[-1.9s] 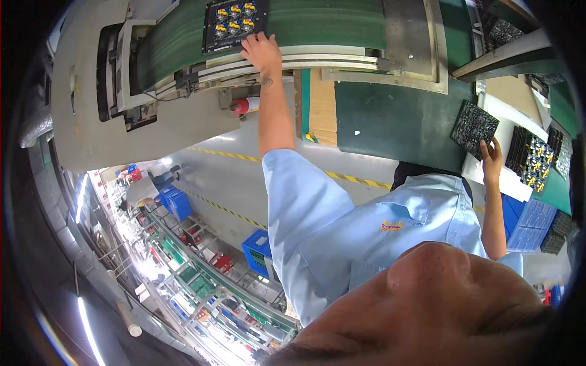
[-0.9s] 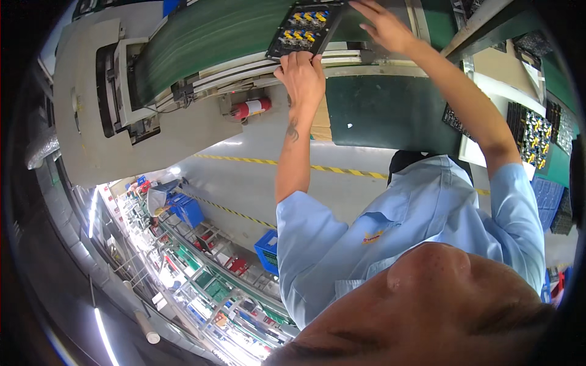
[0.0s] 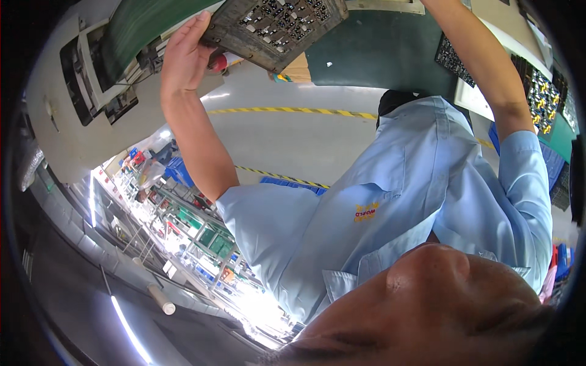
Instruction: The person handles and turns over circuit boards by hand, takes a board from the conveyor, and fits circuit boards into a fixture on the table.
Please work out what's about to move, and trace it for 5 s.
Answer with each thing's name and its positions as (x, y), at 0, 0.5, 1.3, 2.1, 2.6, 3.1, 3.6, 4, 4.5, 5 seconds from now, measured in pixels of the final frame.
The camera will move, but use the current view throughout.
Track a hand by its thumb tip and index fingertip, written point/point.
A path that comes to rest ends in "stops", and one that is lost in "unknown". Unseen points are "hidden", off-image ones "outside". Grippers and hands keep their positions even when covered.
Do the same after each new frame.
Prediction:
black square board fixture: (277, 24) (284, 33) (289, 34) (293, 30) (294, 31) (298, 33) (303, 33) (311, 32) (313, 27) (324, 18)
circuit board with yellow components: (284, 18) (288, 27) (293, 29) (298, 26) (299, 27) (303, 29) (306, 29) (314, 28) (317, 23) (327, 15)
left hand: (200, 16)/(216, 12) (186, 27)/(203, 21) (193, 28)/(212, 21) (197, 24)/(214, 17) (199, 23)/(216, 18) (200, 19)/(219, 13) (209, 20)/(224, 9) (224, 23)/(231, 6) (223, 9)/outside outside

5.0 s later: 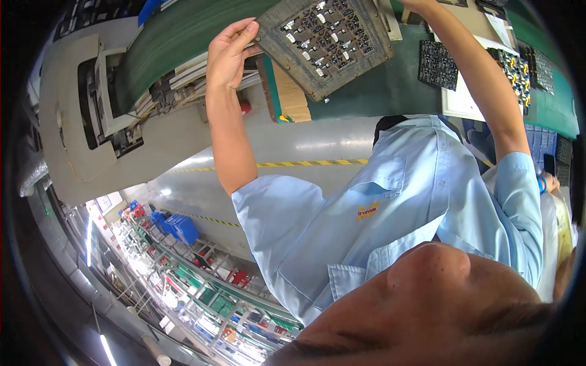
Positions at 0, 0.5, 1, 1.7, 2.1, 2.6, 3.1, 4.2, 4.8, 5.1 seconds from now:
black square board fixture: (324, 42) (360, 30) (407, 30) (414, 36) (408, 36) (389, 34) (388, 35) (348, 46) (344, 42) (345, 41)
circuit board with yellow components: (327, 39) (360, 29) (404, 32) (411, 37) (406, 37) (388, 35) (387, 35) (349, 45) (345, 42) (346, 41)
left hand: (254, 25)/(256, 20) (275, 16)/(272, 13) (304, 11)/(297, 10) (310, 14)/(303, 11) (309, 13)/(302, 11) unknown
right hand: outside outside (357, 17)/outside (357, 18)/outside (361, 19)/outside (367, 20)/(367, 8) (367, 17)/(372, 4) (370, 24)/(370, 16) (362, 33)/(349, 28) (359, 35)/(344, 30)

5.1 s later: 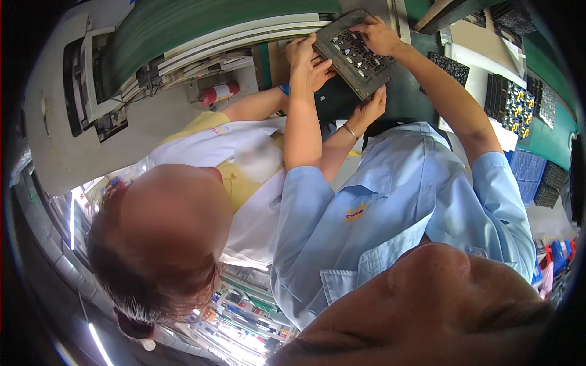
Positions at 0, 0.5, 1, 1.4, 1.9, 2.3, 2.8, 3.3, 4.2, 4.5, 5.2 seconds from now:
black square board fixture: (357, 54) (356, 52) (356, 52) (342, 59) (372, 103) stops
circuit board with yellow components: (447, 73) (447, 73) (447, 73) (447, 73) (445, 79) (443, 69) (461, 81) (511, 123) (514, 105) stops
circuit board with yellow components: (358, 53) (361, 51) (368, 52) (363, 63) (443, 113) stops
left hand: (314, 35)/(314, 38) (313, 33)/(314, 36) (310, 34)/(309, 36) (301, 38)/(283, 35) (449, 95)/(418, 71) (444, 84)/(432, 62) (445, 89)/(443, 73) (495, 121)/(500, 110) (508, 118)/(496, 96) (506, 115)/(495, 98) (505, 116)/(490, 91)
right hand: (365, 35)/(350, 28) (364, 34)/(351, 24) (400, 69)/(392, 58) (453, 125)/(447, 115) (476, 146)/(471, 138) (488, 156)/(484, 150) (499, 149)/(493, 141) (520, 136)/(520, 118) (522, 115)/(526, 101) stops

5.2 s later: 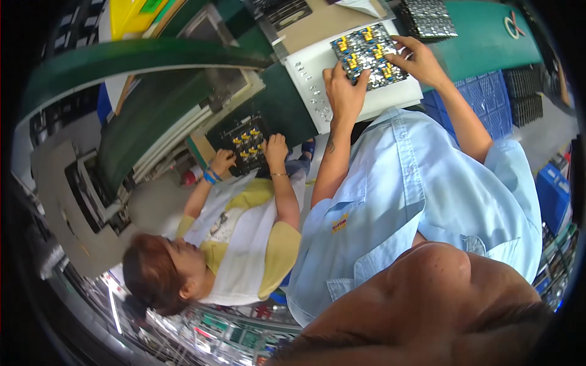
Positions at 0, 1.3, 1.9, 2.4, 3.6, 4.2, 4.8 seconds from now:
left hand: (369, 74)/(341, 64) (344, 65)/(351, 61) (346, 64)/(349, 60) stops
right hand: (391, 55)/(395, 38) (411, 43)/(401, 46) stops

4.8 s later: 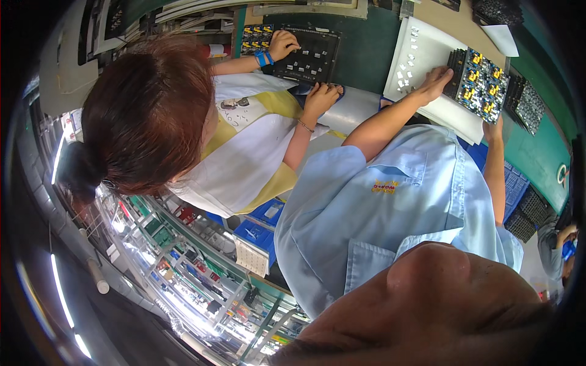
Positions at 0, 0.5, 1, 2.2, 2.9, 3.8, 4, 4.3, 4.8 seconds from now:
circuit board with yellow components: (256, 39) (256, 39) (256, 39) (256, 39) (259, 39) (250, 23) (279, 4) (367, 19) (547, 134)
left hand: (450, 71)/(451, 69) (450, 70)/(449, 68) (449, 71)/(450, 69) (428, 46)/(422, 50) (267, 38)/(261, 38) (236, 21)/(239, 21) (256, 6)/(256, 7) (303, 18)/(306, 11) (429, 48)/(442, 43)
right hand: (495, 103)/(488, 95) (495, 102)/(489, 95) (494, 101)/(488, 94) (495, 101)/(487, 94) (494, 115)/(491, 106) (495, 98)/(484, 91) (499, 102)/(486, 94) (519, 109)/(508, 96) (500, 99)/(490, 84)

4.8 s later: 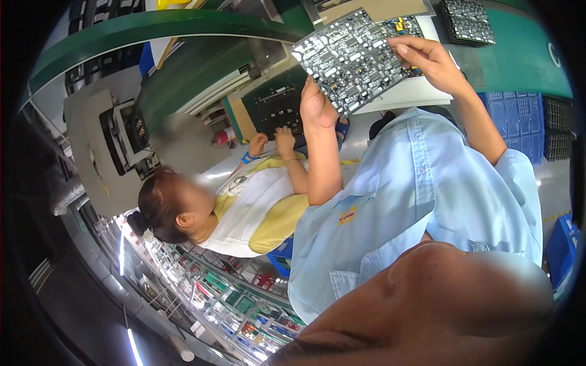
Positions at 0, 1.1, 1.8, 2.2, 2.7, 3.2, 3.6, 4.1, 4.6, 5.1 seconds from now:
circuit board with yellow components: (351, 61) (379, 60) (378, 65) (341, 63) (393, 60) (395, 48) (396, 45) (389, 49) stops
left hand: (315, 69)/(323, 54) (343, 58)/(358, 51) (347, 57)/(353, 46) (326, 52)/(328, 50) (390, 50)/(389, 50) (425, 39)/(420, 35) (435, 45)/(425, 32) (386, 53)/(360, 39) (398, 63)/(365, 40) (399, 67)/(363, 42)
right hand: (399, 51)/(388, 45) (430, 62)/(421, 53) (426, 64)/(418, 54) (437, 52)/(431, 43) (408, 75)/(409, 62) (441, 46)/(439, 43) (443, 45)/(441, 42) (437, 42)/(438, 37) (431, 46)/(433, 35) (428, 47)/(430, 35)

